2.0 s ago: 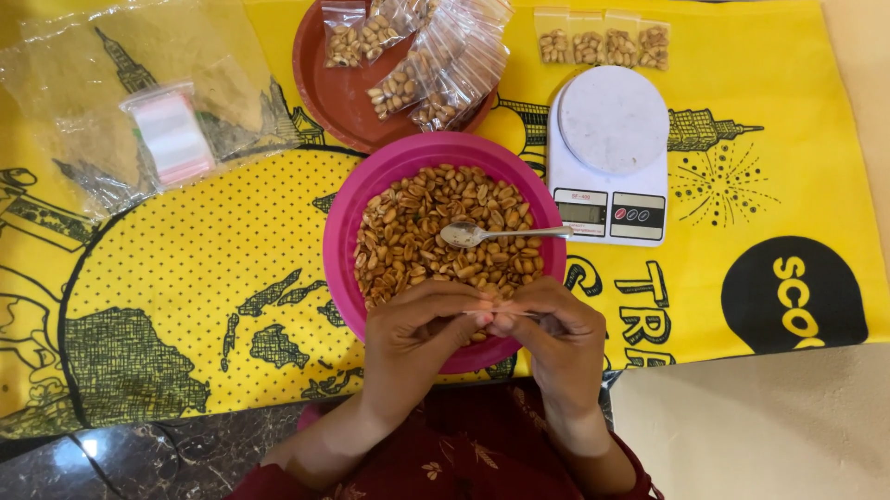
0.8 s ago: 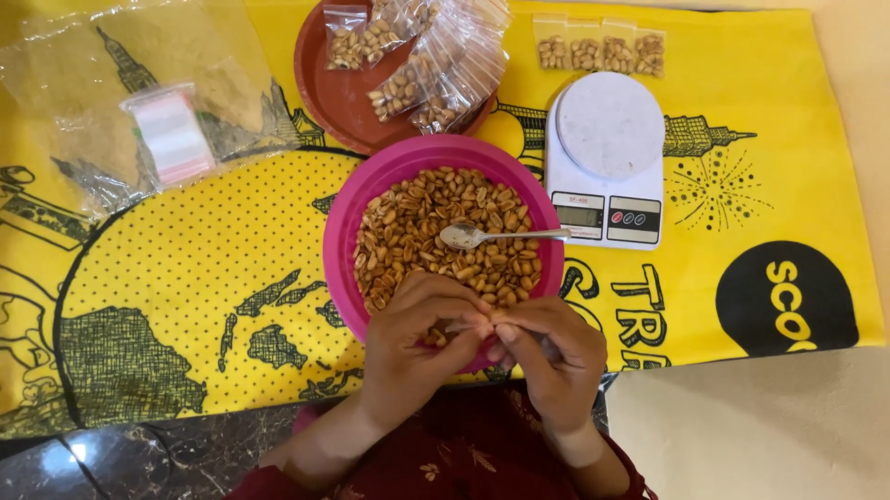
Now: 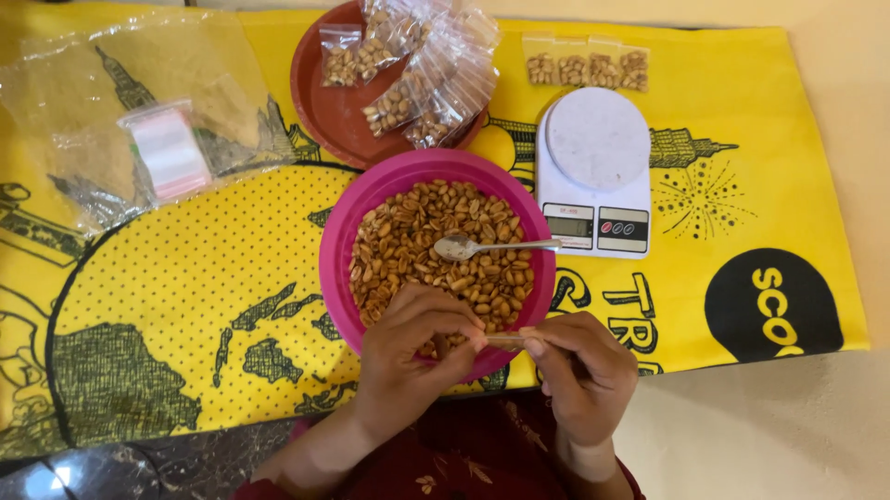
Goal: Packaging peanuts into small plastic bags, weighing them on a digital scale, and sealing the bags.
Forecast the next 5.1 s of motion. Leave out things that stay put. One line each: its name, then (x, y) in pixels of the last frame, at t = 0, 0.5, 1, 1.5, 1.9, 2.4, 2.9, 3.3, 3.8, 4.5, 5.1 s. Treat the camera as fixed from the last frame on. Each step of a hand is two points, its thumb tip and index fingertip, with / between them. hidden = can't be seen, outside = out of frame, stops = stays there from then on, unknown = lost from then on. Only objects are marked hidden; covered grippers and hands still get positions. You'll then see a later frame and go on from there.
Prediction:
small zip bag of peanuts: (503, 340) (610, 283) (603, 154) (600, 160) (600, 160) (600, 160) (600, 160) (600, 160) (597, 160) (596, 171) (598, 171)
left hand: (487, 342)/(484, 335) (296, 259)/(309, 266) (256, 240)/(282, 249) (251, 234)/(272, 241) (264, 233)/(283, 241) (264, 241)/(276, 242) (361, 337)/(319, 275) (367, 443)/(420, 382) (375, 390)/(375, 370) (499, 378)/(483, 342) outside
right hand: (532, 339)/(528, 330) (651, 279)/(654, 253) (652, 169)/(634, 151) (729, 142)/(738, 131) (697, 160)/(697, 151) (691, 161)/(688, 154) (689, 162)/(683, 154) (655, 148)/(653, 129) (626, 178)/(628, 129) (583, 204)/(602, 158) (616, 177)/(609, 161)

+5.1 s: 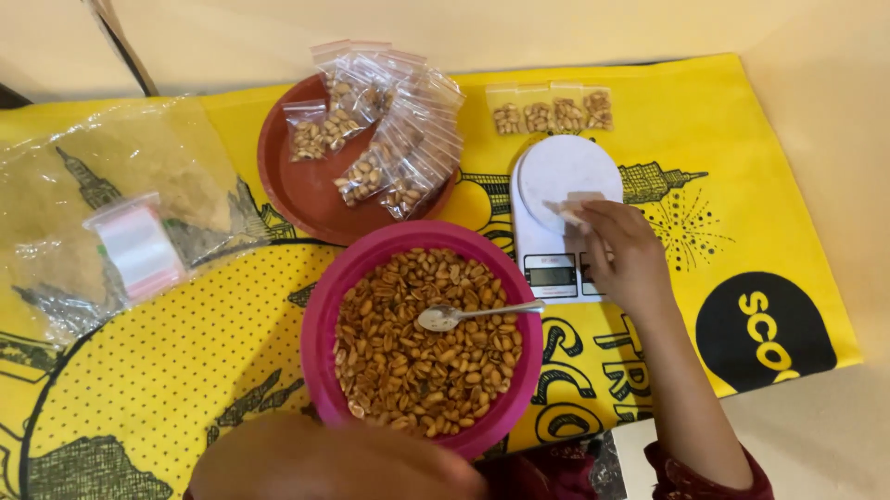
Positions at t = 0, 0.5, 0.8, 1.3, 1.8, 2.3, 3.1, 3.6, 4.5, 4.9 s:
small zip bag of peanuts: (572, 211) (588, 177) (592, 149) (475, 236) (495, 226) (477, 220) (465, 218) (468, 225) (651, 101) (639, 141)
right hand: (588, 229)/(579, 213) (612, 162)/(604, 152) (618, 130)/(610, 84) (496, 249)/(505, 174) (486, 245)/(516, 169) (478, 252)/(487, 167) (489, 246)/(494, 178) (488, 247)/(484, 205) (661, 102)/(658, 107) (649, 148)/(665, 146)

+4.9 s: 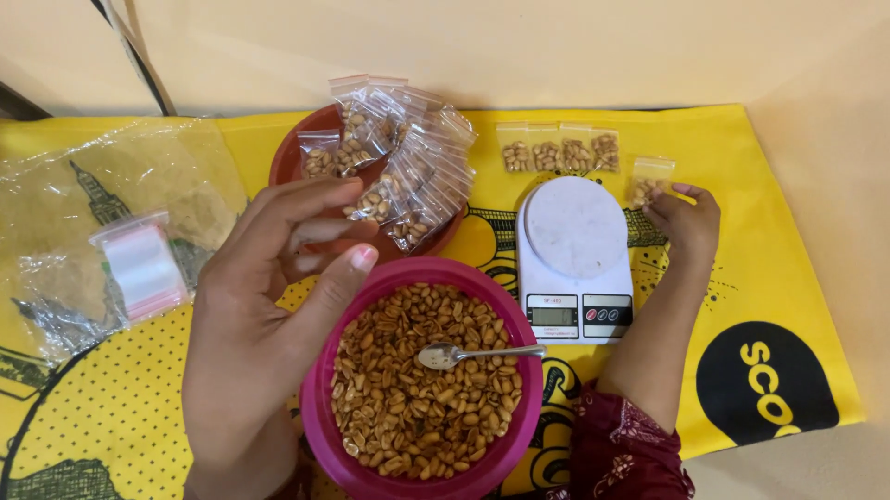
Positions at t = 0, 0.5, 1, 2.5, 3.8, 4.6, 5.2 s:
small zip bag of peanuts: (648, 183) (653, 187) (653, 176) (635, 144) (636, 154) stops
small zip bag of peanuts: (605, 150) (605, 150) (605, 150) (605, 150) (612, 152) (639, 149) (527, 137)
left hand: (366, 254)/(357, 191) (355, 255)/(341, 187) (343, 258)/(329, 189) (350, 235)/(337, 173) (348, 237)/(335, 173) (321, 237)/(302, 169) (279, 262)/(257, 185)
right hand: (658, 192)/(674, 191) (662, 204)/(665, 189) (647, 186)/(649, 178) (601, 176)/(599, 152) (612, 172)/(612, 163) (633, 168)/(657, 161) (543, 153)/(537, 140)

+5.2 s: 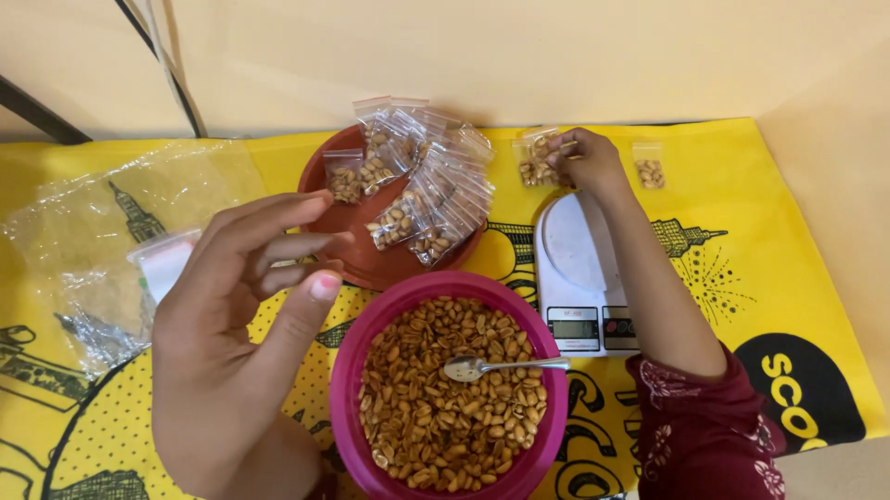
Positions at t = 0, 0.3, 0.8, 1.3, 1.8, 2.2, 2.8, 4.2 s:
small zip bag of peanuts: (544, 151) (531, 159) (528, 164) (527, 164) (560, 153) (567, 161) stops
left hand: (329, 278)/(310, 207) (328, 290)/(312, 214) (335, 291)/(320, 218) (341, 291)/(326, 218) (339, 291)/(325, 218) (343, 293)/(328, 219) (346, 293)/(327, 216) (337, 292)/(321, 215)
right hand: (558, 167)/(552, 153) (541, 165)/(540, 149) (536, 168)/(533, 151) (548, 173)/(534, 153) (580, 160)/(565, 135) (586, 157)/(579, 148) (592, 169)/(571, 152) (610, 169)/(627, 149)

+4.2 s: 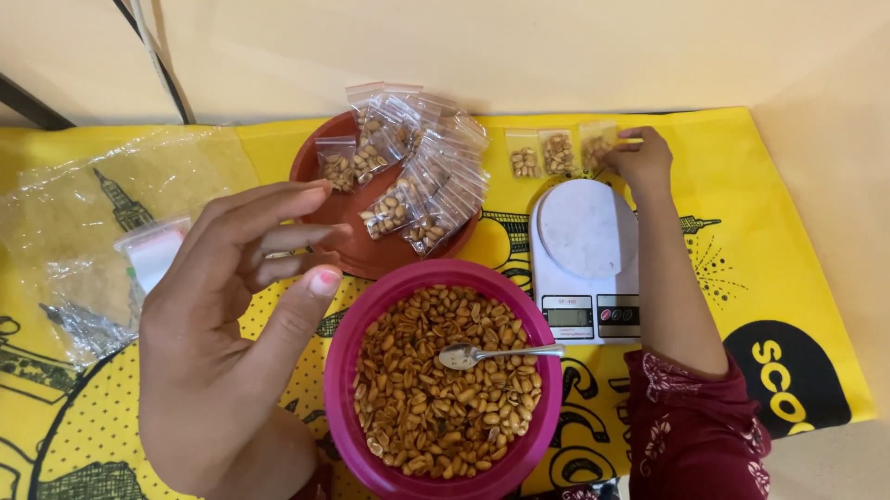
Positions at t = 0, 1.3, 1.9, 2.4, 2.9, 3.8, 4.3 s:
small zip bag of peanuts: (644, 156) (644, 156) (644, 156) (644, 156) (644, 156) (549, 137) (515, 150)
small zip bag of peanuts: (598, 146) (558, 148) (556, 149) (550, 146) (549, 140) hidden hidden
left hand: (326, 275)/(309, 195) (332, 280)/(315, 199) (327, 282)/(310, 200) (325, 283)/(306, 202) (321, 287)/(303, 204) (316, 289)/(297, 205) (320, 296)/(304, 213)
right hand: (604, 158)/(621, 138) (573, 155)/(570, 143) (574, 155)/(558, 143) (560, 155)/(563, 146) (546, 140)/(565, 137) (548, 142)/(571, 104) (529, 161)/(516, 139)

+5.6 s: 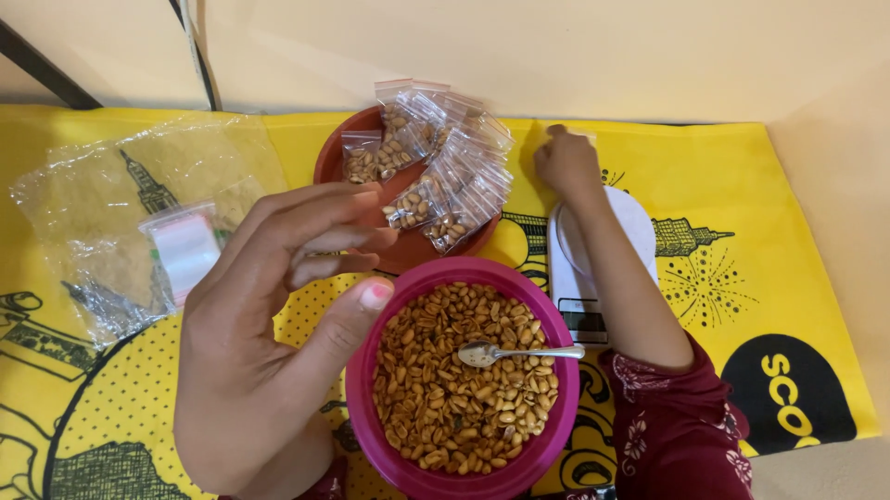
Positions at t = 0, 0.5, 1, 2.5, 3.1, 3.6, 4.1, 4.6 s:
small zip bag of peanuts: hidden (556, 140) (536, 152) (544, 160) stops
small zip bag of peanuts: hidden hidden hidden hidden hidden (464, 217) (572, 226) (609, 241)
left hand: (381, 284)/(368, 203) (391, 287)/(377, 203) (393, 284)/(385, 209) (396, 289)/(387, 209) (395, 309)/(387, 229) (415, 337)/(406, 259) (418, 336)/(410, 257) (455, 313)/(446, 256)
right hand: (546, 150)/(549, 140) (556, 143)/(562, 123) (551, 155)/(550, 120) (571, 154)/(590, 135) (471, 216)/(482, 198) (481, 211)/(476, 213) (597, 220)/(597, 216) (641, 269)/(634, 249)

